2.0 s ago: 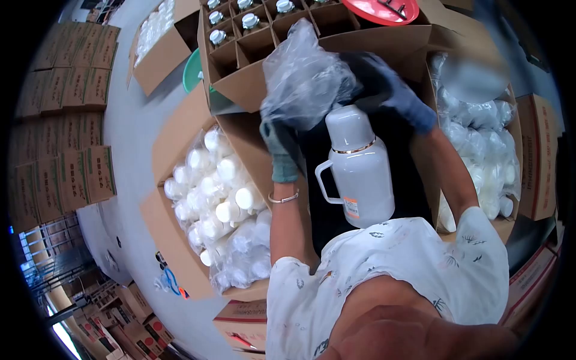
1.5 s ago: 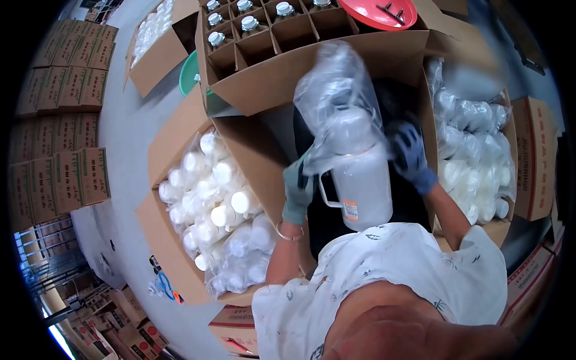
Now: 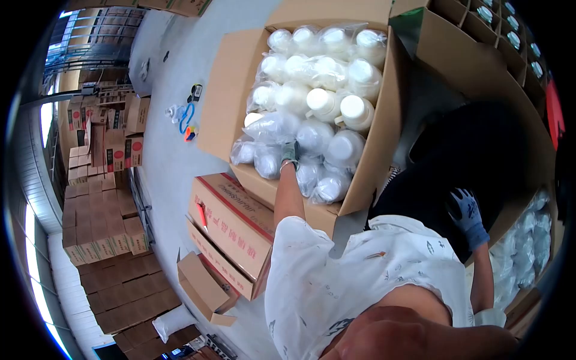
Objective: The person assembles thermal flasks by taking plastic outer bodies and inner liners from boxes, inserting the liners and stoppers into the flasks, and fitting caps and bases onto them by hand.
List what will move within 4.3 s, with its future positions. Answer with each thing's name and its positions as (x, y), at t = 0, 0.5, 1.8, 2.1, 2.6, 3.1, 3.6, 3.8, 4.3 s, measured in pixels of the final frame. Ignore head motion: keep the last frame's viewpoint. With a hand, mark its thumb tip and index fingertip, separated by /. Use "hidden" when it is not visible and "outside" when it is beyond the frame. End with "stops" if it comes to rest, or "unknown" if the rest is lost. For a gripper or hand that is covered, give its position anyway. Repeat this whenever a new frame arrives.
cream white flask body: (254, 121) (254, 121) (264, 118) (249, 107) (503, 168) (494, 191) (490, 184) (487, 187) (486, 180)
white flask base with black centre: hidden hidden hidden hidden (539, 138) (514, 174) (507, 159) (511, 158) (511, 147)
cream white cup cap: (253, 120) (253, 120) (261, 115) (245, 89) (458, 202) (463, 219) (463, 219) (455, 219) (456, 225)
left hand: (296, 144)/(293, 143) (264, 125)/(259, 114) (256, 128)/(251, 127) (244, 117)/(238, 115) (472, 147)/(481, 134) (484, 120)/(493, 117) (505, 139)/(509, 134) (508, 136)/(511, 133) (502, 143)/(505, 116)
right hand: (448, 209)/(450, 193) (454, 207)/(458, 192) (454, 214)/(461, 200) (455, 206)/(460, 190) (535, 168)/(544, 151) (533, 202)/(534, 187) (532, 186)/(536, 172) (519, 188)/(524, 170) (531, 174)/(533, 154)

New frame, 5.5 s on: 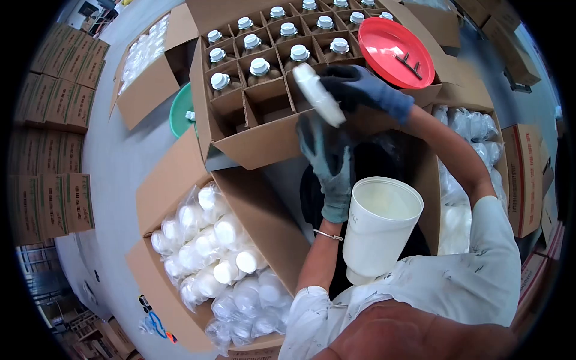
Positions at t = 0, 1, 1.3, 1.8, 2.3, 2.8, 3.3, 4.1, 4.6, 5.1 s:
cream white flask body: (378, 229) (378, 229) (378, 229) (356, 261) (316, 238) (375, 257) (367, 255) (335, 225) (323, 213) (365, 222)
white flask base with black centre: (318, 94) (285, 100) stops
silver glass flask liner with stopper: (300, 57) (341, 48) (354, 119) (303, 245) (339, 245) hidden hidden hidden hidden hidden
cream white cup cap: (359, 276) (359, 276) (359, 276) (405, 268) (424, 255) (421, 268) (421, 268) (406, 210) (402, 190) (397, 255)
left hand: (344, 147)/(317, 121) (323, 116)/(318, 90) (347, 136)/(308, 95) (297, 259)/(310, 238) (315, 248)/(299, 228) unknown
right hand: (324, 87)/(317, 81) (396, 56)/(394, 13) (416, 187)/(432, 152) (406, 290)/(416, 254) (427, 274)/(430, 244) (400, 273)/(401, 221) (395, 267)/(393, 210) (412, 242)/(429, 215) (415, 189)/(402, 166) (402, 204)/(395, 195)

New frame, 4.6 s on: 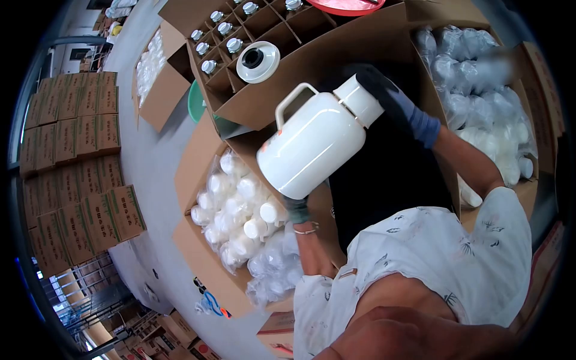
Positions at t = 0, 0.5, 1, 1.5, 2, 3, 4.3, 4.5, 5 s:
cream white flask body: (311, 146) (336, 140) (362, 151) (362, 151) (362, 151) (369, 160) (405, 136) (401, 137) (397, 114)
white flask base with black centre: (257, 62) (257, 62) (256, 62) (278, 63) (281, 62) (351, 126) (450, 131) (441, 123) (442, 110)
cream white cup cap: (360, 99) (377, 168) (386, 193) (386, 193) (386, 193) (383, 194) (324, 144) (345, 172) (317, 127)
left hand: (309, 176)/(296, 163) (314, 133)/(312, 110) (291, 99)/(276, 88) (255, 74)/(272, 52) (264, 82)/(281, 62) (354, 147)/(353, 112) (396, 153)/(401, 140) (380, 124)/(382, 115) (398, 123)/(407, 103)
right hand: (366, 92)/(350, 77) (378, 119)/(374, 114) (260, 62)/(239, 62) (309, 65)/(282, 48) (293, 74)/(288, 34) (338, 98)/(329, 88) (446, 120)/(429, 107) (442, 109)/(427, 96) (429, 93)/(417, 78)

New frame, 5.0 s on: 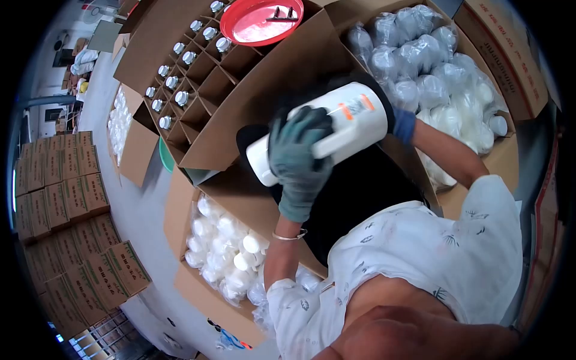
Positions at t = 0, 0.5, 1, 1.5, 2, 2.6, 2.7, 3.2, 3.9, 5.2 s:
cream white flask body: (335, 126) (321, 122) (306, 126) (339, 191) (335, 195) (272, 168) (263, 167) (267, 172) (268, 151) (328, 191)
white flask base with black centre: (378, 107) (370, 112) (349, 104) hidden hidden (270, 136) (257, 134) (265, 145) (280, 118) hidden
cream white cup cap: (261, 161) (243, 138) (225, 176) (294, 149) (275, 165) hidden hidden hidden hidden (286, 156)
dark metal pronged wrench: (282, 16) (282, 16) (282, 16) (282, 16) (282, 16) (254, 19) (255, 58) (269, 78) (289, 110) (284, 14)
left hand: (318, 143)/(320, 122) (303, 136)/(313, 118) (259, 135)/(259, 120) (330, 196)/(345, 184) (325, 180)/(334, 161) (221, 162)/(233, 154) (226, 166)/(232, 156) (231, 156)/(241, 153) (217, 174)/(217, 166) (259, 99)/(254, 90)
right hand: (356, 96)/(342, 86) (353, 99)/(335, 92) (343, 90)/(320, 78) (296, 145)/(283, 134) (261, 153)/(258, 139) (251, 19)/(248, 16) (246, 39)/(237, 37) (277, 144)/(253, 152) (265, 96)/(264, 98) (317, 106)/(308, 91)

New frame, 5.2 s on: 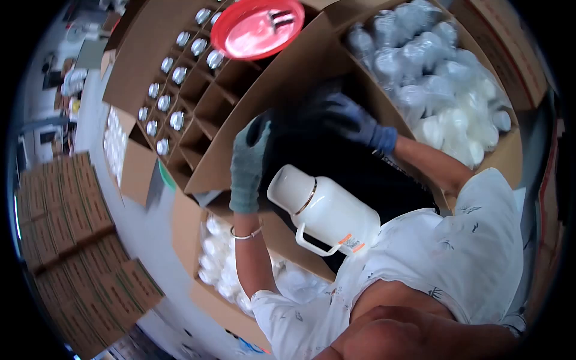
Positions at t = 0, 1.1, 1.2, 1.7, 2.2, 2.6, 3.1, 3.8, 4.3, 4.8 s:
cream white flask body: (337, 216) (337, 216) (337, 216) (337, 216) (337, 216) (337, 216) (337, 216) (350, 208) (355, 211) (501, 120)
cream white cup cap: (291, 188) (291, 188) (291, 188) (291, 188) (291, 188) (291, 188) (291, 188) (320, 173) (319, 177) (487, 91)
clear plastic bag: hidden (430, 100) (439, 99) (312, 60) (206, 113) (195, 123) (312, 186) (396, 202) (394, 200) (526, 125)
pale lavender thermal flask: (500, 120) (500, 120) (500, 120) (500, 120) (500, 120) (500, 120) (500, 120) (500, 120) (498, 118) (530, 129)
left hand: (265, 129)/(258, 118) (278, 137)/(273, 121) (282, 135)/(278, 118) (326, 141)/(309, 103) (262, 123)/(255, 109) (243, 151)/(226, 139) (311, 219)/(291, 204) (314, 224)/(308, 226) (317, 238)/(320, 234) (471, 126)/(471, 130)
right hand: (327, 127)/(317, 112) (417, 104)/(419, 91) (414, 94)/(418, 92) outside (246, 106)/(223, 69) (250, 109)/(246, 92) (357, 165)/(352, 150) (456, 168)/(453, 157) (490, 117)/(488, 120) (533, 150)/(532, 147)

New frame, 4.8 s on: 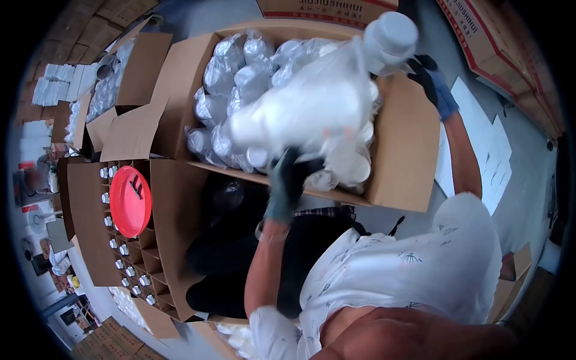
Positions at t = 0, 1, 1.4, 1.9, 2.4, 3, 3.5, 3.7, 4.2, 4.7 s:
cream white flask body: (311, 112) (353, 61) (364, 54) (329, 96) (358, 58) (333, 59) (297, 89) stops
cream white cup cap: (249, 127) (348, 54) (365, 44) (329, 87) (358, 50) hidden hidden hidden hidden hidden
clear plastic bag: (303, 110) (353, 58) (362, 49) (328, 89) (357, 56) (333, 57) (297, 89) stops
pale lavender thermal flask: (387, 45) (247, 304) (243, 293) (241, 287) (242, 296) (241, 286) (222, 309) (220, 316) (218, 317) (207, 322)
left hand: (293, 150)/(302, 148) (195, 305)/(195, 284) (200, 308)/(200, 288) (198, 303)/(197, 283) (199, 313)/(198, 295) (202, 312)/(198, 298) (203, 329)/(199, 314) (204, 331)/(198, 316) (200, 334)/(195, 319) (203, 329)/(189, 316)
right hand: (409, 62)/(408, 59) (366, 97)/(371, 76) (366, 70)/(371, 65) (247, 214)/(228, 197) (363, 77)/(371, 61) (345, 74)/(347, 59) (201, 290)/(193, 289) (202, 296)/(196, 297) (200, 282)/(184, 280) (190, 303)/(179, 297)

